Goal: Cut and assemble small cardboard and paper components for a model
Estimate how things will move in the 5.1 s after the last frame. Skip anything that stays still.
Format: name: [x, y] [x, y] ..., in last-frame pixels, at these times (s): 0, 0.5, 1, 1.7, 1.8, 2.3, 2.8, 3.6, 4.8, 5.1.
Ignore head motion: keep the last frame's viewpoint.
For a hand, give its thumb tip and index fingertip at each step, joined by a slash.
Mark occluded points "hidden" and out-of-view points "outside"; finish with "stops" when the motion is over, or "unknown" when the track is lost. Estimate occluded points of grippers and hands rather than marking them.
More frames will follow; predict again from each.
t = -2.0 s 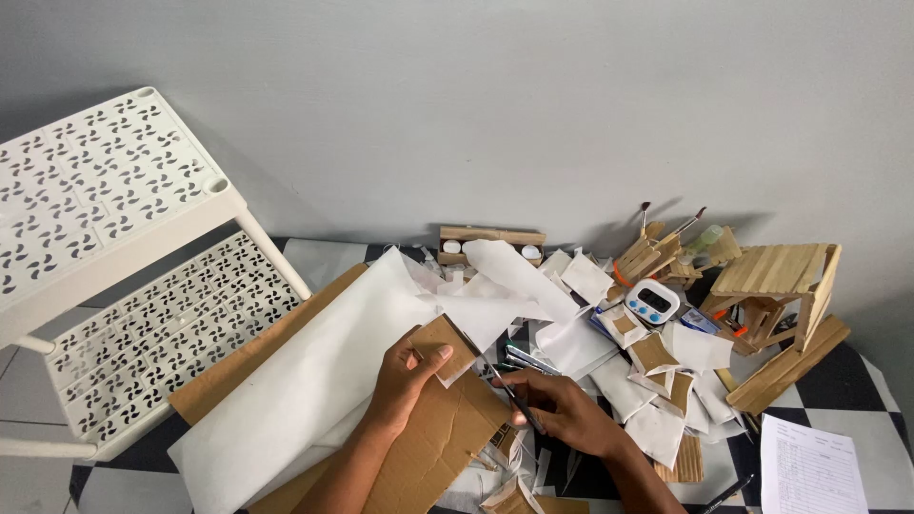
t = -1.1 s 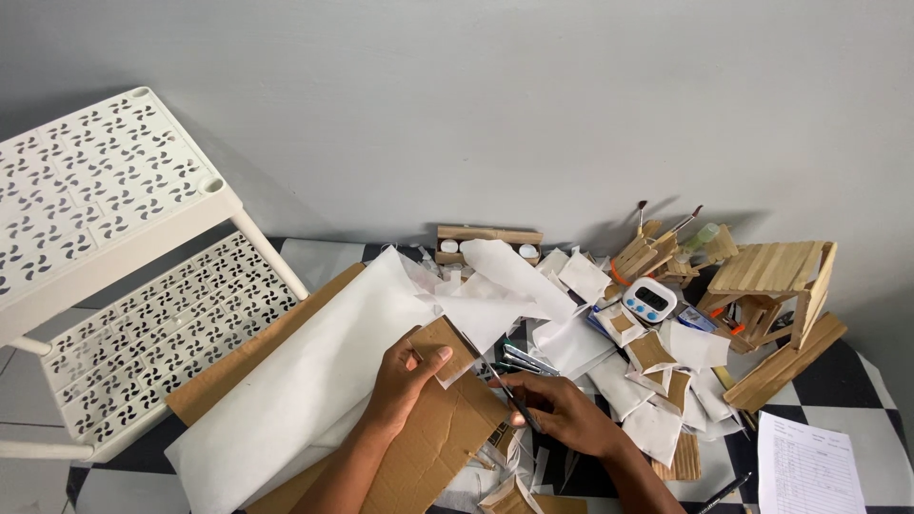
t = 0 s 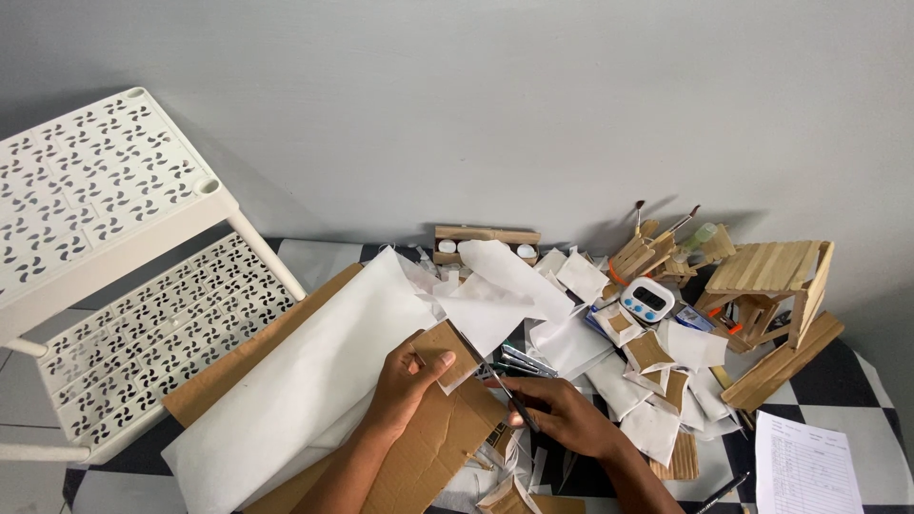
small paper-covered cardboard square: [447, 356] [448, 358] [450, 359] [454, 362] [455, 364] [455, 364] [455, 366] [434, 351] [454, 339] [454, 340]
left hand: [451, 354]/[441, 357] [453, 358]/[443, 364] [455, 359]/[446, 363] [459, 364]/[448, 367] [459, 364]/[451, 365] [459, 364]/[449, 370] [461, 365]/[442, 375] [436, 354]/[432, 356] [438, 351]/[456, 337] [443, 356]/[460, 344]
right hand: [506, 414]/[483, 385] [506, 416]/[484, 382] [511, 408]/[483, 380] [505, 411]/[485, 374] [505, 414]/[485, 374] [511, 403]/[489, 375] [503, 409]/[487, 374] [520, 405]/[511, 386] [539, 370]/[535, 344] [538, 378]/[538, 343]

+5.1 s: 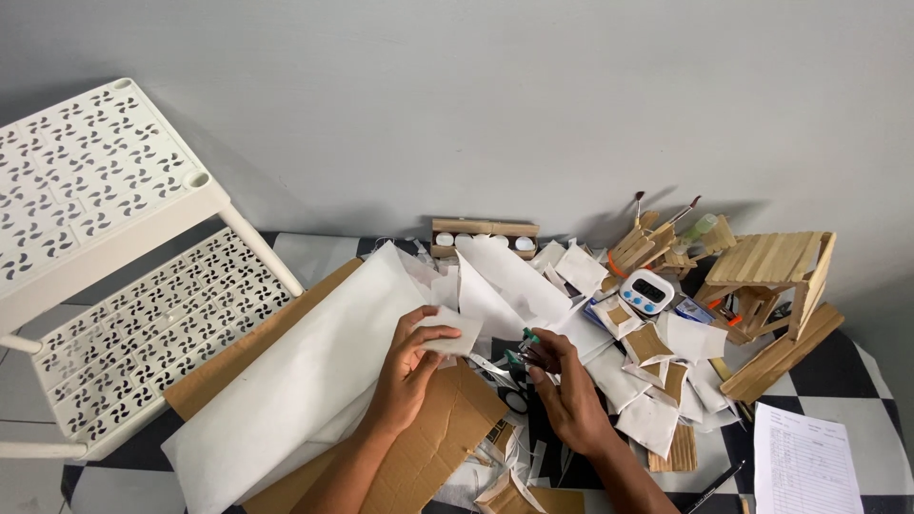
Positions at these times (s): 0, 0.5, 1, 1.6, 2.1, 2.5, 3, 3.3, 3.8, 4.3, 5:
small paper-covered cardboard square: [451, 333] [488, 379] [492, 368] [468, 351] [479, 357] [484, 362] [488, 363] [490, 363] [471, 394] [487, 366] [490, 359]
small green and metal stapler: [528, 356] [548, 364] [554, 364] [518, 368] [514, 371] [508, 383] [507, 385] [506, 384] [494, 405] [508, 382] [512, 378]
curled translucent white paper sheet: [504, 290] [504, 290] [504, 290] [504, 290] [504, 290] [504, 290] [504, 290] [504, 290] [497, 306] [479, 308] [479, 308]
left hand: [440, 349]/[458, 337] [472, 378]/[498, 384] [487, 392]/[491, 378] [463, 364]/[473, 350] [476, 375]/[474, 361] [482, 380]/[479, 365] [482, 381]/[479, 373] [481, 382]/[486, 373] [446, 352]/[470, 330] [416, 341]/[418, 305] [473, 374]/[460, 389]
right hand: [536, 370]/[535, 335] [513, 377]/[538, 381] [519, 371]/[542, 376] [502, 390]/[523, 373] [510, 383]/[514, 367] [509, 393]/[512, 366] [514, 390]/[502, 375] [513, 387]/[504, 377] [498, 408]/[487, 399] [515, 388]/[511, 381] [520, 383]/[515, 373]

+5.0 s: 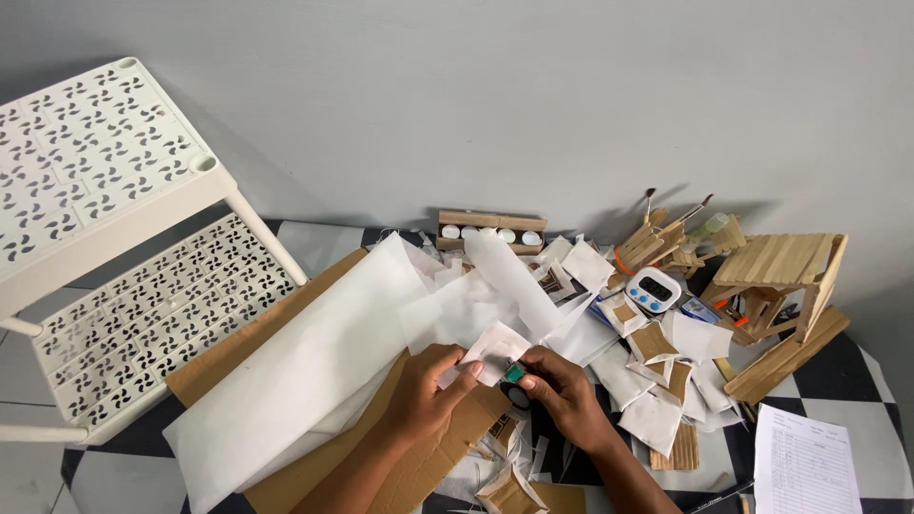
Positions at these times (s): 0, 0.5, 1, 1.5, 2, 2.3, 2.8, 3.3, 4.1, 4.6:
small paper-covered cardboard square: [496, 353] [497, 353] [499, 354] [499, 355] [501, 359] [487, 348] [452, 330] [423, 338] [439, 340] [460, 347]
small green and metal stapler: [517, 373] [515, 373] [515, 373] [514, 375] [514, 375] [519, 368] [524, 354] [519, 353] [519, 350] [512, 349]
left hand: [478, 367]/[464, 382] [479, 368]/[457, 384] [482, 369]/[455, 386] [485, 375]/[459, 390] [486, 376]/[462, 393] [477, 366]/[462, 381] [456, 345]/[452, 341] [434, 339]/[435, 341] [452, 342]/[461, 337] [468, 361]/[456, 370]
right hand: [524, 377]/[519, 367] [523, 379]/[519, 368] [521, 378]/[518, 371] [522, 379]/[518, 373] [521, 379]/[522, 376] [525, 378]/[521, 356] [517, 372]/[520, 340] [518, 369]/[518, 338] [516, 364]/[522, 332] [523, 366]/[527, 353]

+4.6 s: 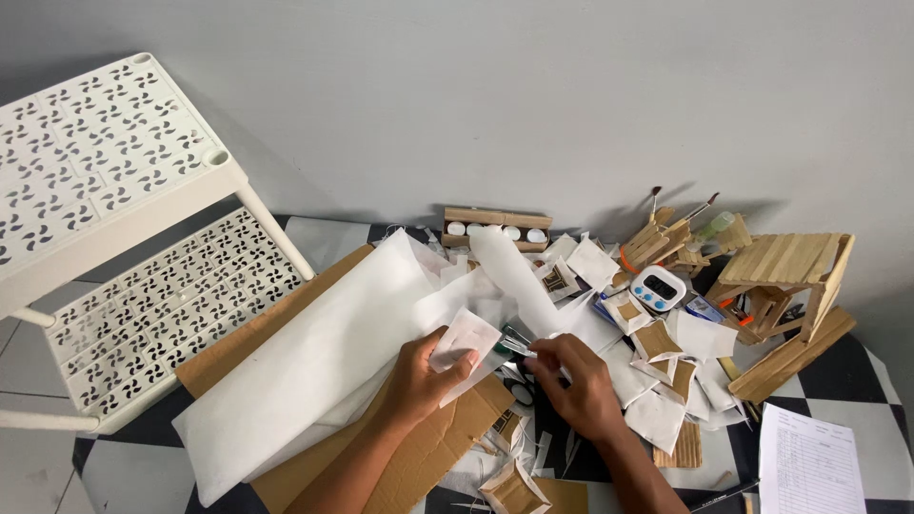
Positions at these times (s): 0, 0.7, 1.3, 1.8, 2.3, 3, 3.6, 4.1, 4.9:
small paper-covered cardboard square: [466, 343] [455, 321] [449, 320] [455, 331] [461, 330] [482, 357] [487, 358] [490, 374] [507, 361]
black-handled scissors: [517, 385] [525, 381] [541, 390] [552, 395] [528, 382] [518, 386] stops
small green and metal stapler: [517, 346] [523, 345] [523, 345] [523, 345] [523, 345] [527, 344] [536, 339] [529, 389] [534, 408]
left hand: [473, 357]/[461, 365] [449, 333]/[462, 299] [445, 329]/[443, 295] [443, 325]/[448, 309] [444, 324]/[451, 303] [469, 347]/[481, 336] [469, 349]/[482, 337] [494, 381]/[498, 361] [476, 361]/[481, 332]
right hand: [528, 363]/[532, 349] [525, 392]/[517, 368] [550, 396]/[527, 372] [579, 406]/[546, 390] [533, 390]/[521, 373] [529, 360]/[531, 331] [551, 362]/[542, 336] [530, 391]/[519, 371] [528, 385]/[528, 375]

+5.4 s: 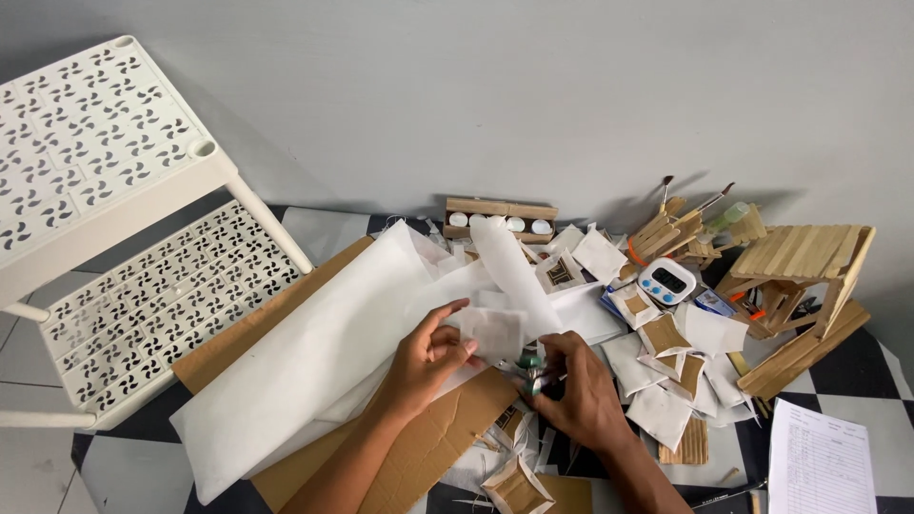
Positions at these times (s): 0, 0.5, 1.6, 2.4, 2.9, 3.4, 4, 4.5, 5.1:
small green and metal stapler: [534, 368] [542, 359] [534, 359] [559, 346] [542, 352] [542, 352] [546, 354] [545, 356] [542, 360]
left hand: [473, 346]/[471, 306] [471, 344]/[459, 343] [478, 354]/[472, 341] [478, 351]/[469, 341] [478, 349]/[476, 340] [487, 361]/[488, 348] [495, 367]/[494, 346] [493, 368]/[495, 349] [490, 368]/[494, 356]
right hand: [527, 387]/[544, 344] [543, 372]/[527, 356] [552, 372]/[511, 341] [555, 362]/[557, 318] [538, 364]/[541, 340] [539, 360]/[548, 346] [536, 360]/[551, 348] [541, 359]/[550, 352] [543, 363]/[547, 355]

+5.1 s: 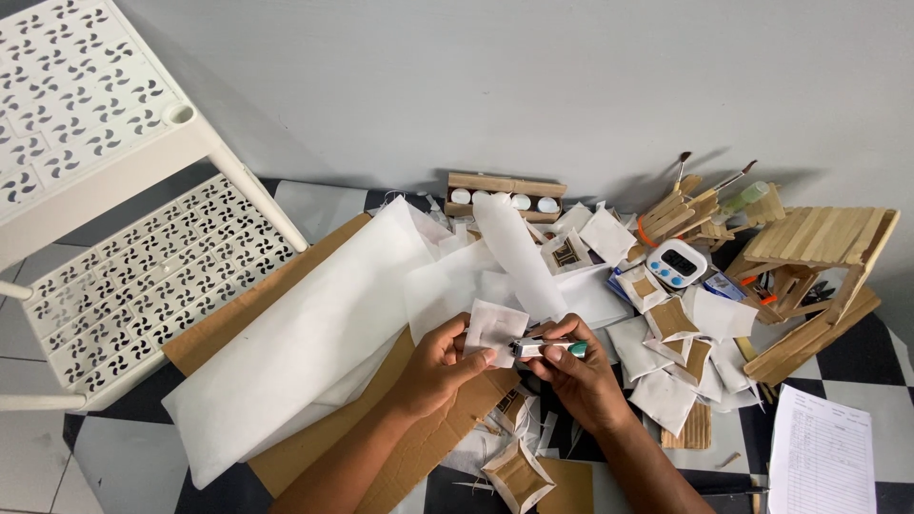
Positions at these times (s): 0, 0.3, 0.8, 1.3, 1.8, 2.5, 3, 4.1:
small paper-covered cardboard square: [496, 333] [499, 332] [484, 318] [501, 337] [520, 348] [496, 353] [462, 319] [466, 322]
small green and metal stapler: [547, 347] [550, 348] [542, 347] [534, 354] [535, 357] [516, 358] [512, 362] [544, 350]
left hand: [493, 356]/[497, 342] [493, 355]/[499, 338] [478, 338]/[482, 327] [491, 352]/[494, 344] [495, 356]/[519, 333] [503, 359]/[490, 351] [465, 324]/[457, 338] [473, 332]/[470, 332]
right hand: [548, 350]/[552, 341] [548, 353]/[554, 343] [535, 356]/[545, 341] [510, 359]/[520, 342] [526, 354]/[529, 352] [516, 355]/[520, 361] [533, 334]/[535, 335] [535, 364]/[543, 332]

